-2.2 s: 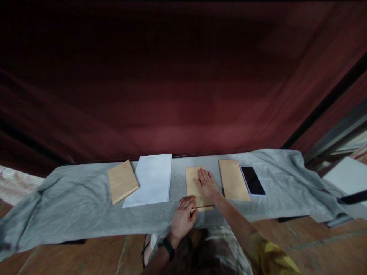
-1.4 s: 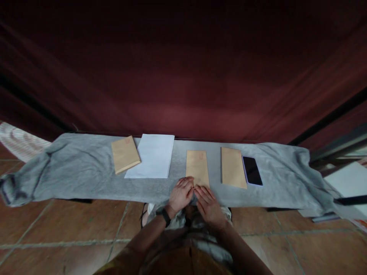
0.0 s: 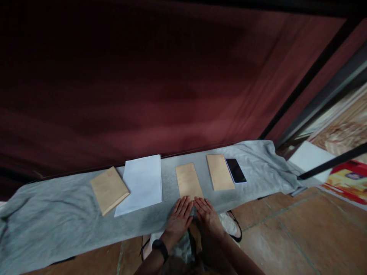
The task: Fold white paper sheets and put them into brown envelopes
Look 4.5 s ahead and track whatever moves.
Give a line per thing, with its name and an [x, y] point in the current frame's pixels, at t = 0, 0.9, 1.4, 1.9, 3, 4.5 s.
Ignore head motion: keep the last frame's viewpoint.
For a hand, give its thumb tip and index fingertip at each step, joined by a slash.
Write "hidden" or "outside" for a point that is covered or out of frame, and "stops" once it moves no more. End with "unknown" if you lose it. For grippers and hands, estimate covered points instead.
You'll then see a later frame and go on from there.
left hand: [190, 217]/[193, 203] [193, 220]/[189, 202] [198, 221]/[199, 204] [199, 229]/[194, 207] [193, 211]/[193, 199] [201, 197]/[201, 186]
right hand: [200, 214]/[193, 203] [205, 212]/[201, 199] [199, 213]/[196, 201] [202, 216]/[198, 203] [198, 218]/[192, 205] [198, 217]/[192, 207]

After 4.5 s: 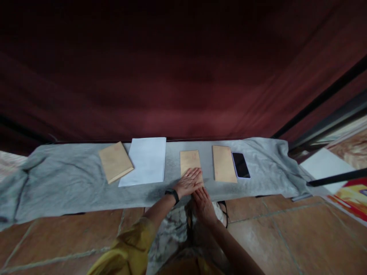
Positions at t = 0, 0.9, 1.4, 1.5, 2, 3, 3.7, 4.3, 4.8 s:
left hand: [201, 184]/[202, 173] [188, 208]/[190, 190] [186, 205]/[191, 190] [187, 206]/[191, 190] [189, 209]/[191, 190] [203, 193]/[200, 180] [194, 170]/[193, 159] unknown
right hand: [195, 201]/[190, 192] [193, 189]/[190, 179] [190, 165]/[192, 157] [190, 167]/[193, 158] [194, 193]/[195, 181] [200, 203]/[198, 190] [200, 202]/[199, 187] [195, 199]/[198, 185] [196, 184]/[191, 188]

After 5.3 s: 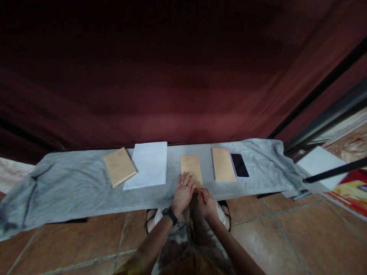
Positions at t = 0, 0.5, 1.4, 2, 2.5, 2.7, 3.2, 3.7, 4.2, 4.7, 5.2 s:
brown envelope: [192, 173] [192, 175] [191, 172] [191, 173] [192, 173] [192, 174] [200, 168] [221, 164] stops
left hand: [193, 186]/[193, 177] [199, 172]/[199, 162] [198, 199]/[199, 184] [196, 212]/[197, 194] [195, 210]/[197, 194] [194, 210]/[197, 194] [189, 201]/[188, 188] [186, 200]/[187, 187] [181, 196]/[181, 184] [160, 186]/[157, 179] [153, 187]/[158, 182]
right hand: [199, 194]/[195, 191] [197, 202]/[197, 188] [201, 203]/[197, 190] [202, 192]/[203, 185] unknown

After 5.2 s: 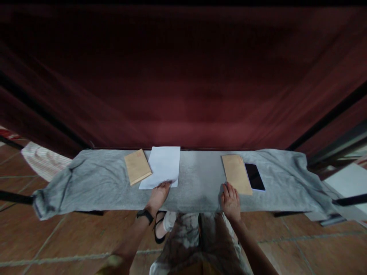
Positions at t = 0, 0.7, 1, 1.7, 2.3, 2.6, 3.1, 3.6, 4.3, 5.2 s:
white paper sheet: [163, 167] [170, 174] [194, 183] [202, 179] stops
left hand: [166, 188]/[171, 185] [181, 191]/[182, 191] [208, 209]/[211, 205] [197, 204]/[196, 192] [196, 187]/[194, 177] [196, 184]/[192, 173] [204, 168]/[200, 160] [193, 165]/[189, 158] [193, 165]/[189, 158] [199, 178]/[197, 169]
right hand: [224, 196]/[223, 185] [221, 195]/[219, 186] [213, 193]/[210, 187] [218, 189]/[216, 183] [206, 188]/[208, 177] [210, 188]/[215, 177] [210, 188]/[214, 176] [206, 178]/[209, 169] [207, 164]/[211, 158] [210, 192]/[213, 180]

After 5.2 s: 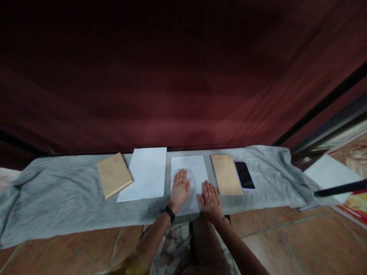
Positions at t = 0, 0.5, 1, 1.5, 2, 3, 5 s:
white paper sheet: [190, 183] [190, 183] [190, 184] [190, 195] [190, 189] stops
left hand: [188, 182]/[186, 172] [181, 213]/[179, 198] [172, 216]/[180, 208] [168, 227]/[174, 226] [166, 193]/[170, 192] [188, 192]/[190, 180] [178, 189]/[173, 181]
right hand: [200, 197]/[203, 184] [202, 198]/[204, 186] [206, 207]/[205, 194] [225, 218]/[217, 206] [209, 196]/[207, 195] [189, 188]/[188, 179] [202, 188]/[206, 177]

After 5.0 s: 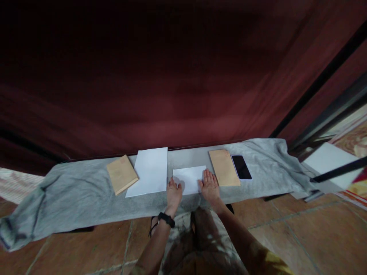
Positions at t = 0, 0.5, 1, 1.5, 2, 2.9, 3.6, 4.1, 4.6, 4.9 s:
white paper sheet: [190, 180] [194, 178] [192, 182] [191, 186] [190, 185] [190, 185] [189, 185] [191, 187] [195, 185] [194, 188]
left hand: [179, 184]/[174, 177] [180, 182]/[181, 179] [181, 190]/[174, 180] [189, 188]/[187, 177] [188, 186]/[184, 176] [193, 197]/[188, 184] [187, 200]/[187, 188] [186, 201]/[186, 189] [179, 207]/[188, 190] [180, 204]/[188, 192]
right hand: [200, 181]/[204, 171] [191, 191]/[190, 179] [204, 185]/[201, 186] [197, 182]/[195, 176] [193, 184]/[194, 174] [201, 187]/[204, 176] [191, 179]/[190, 171] [197, 176]/[196, 174] [207, 188]/[209, 191] [207, 191]/[209, 194]

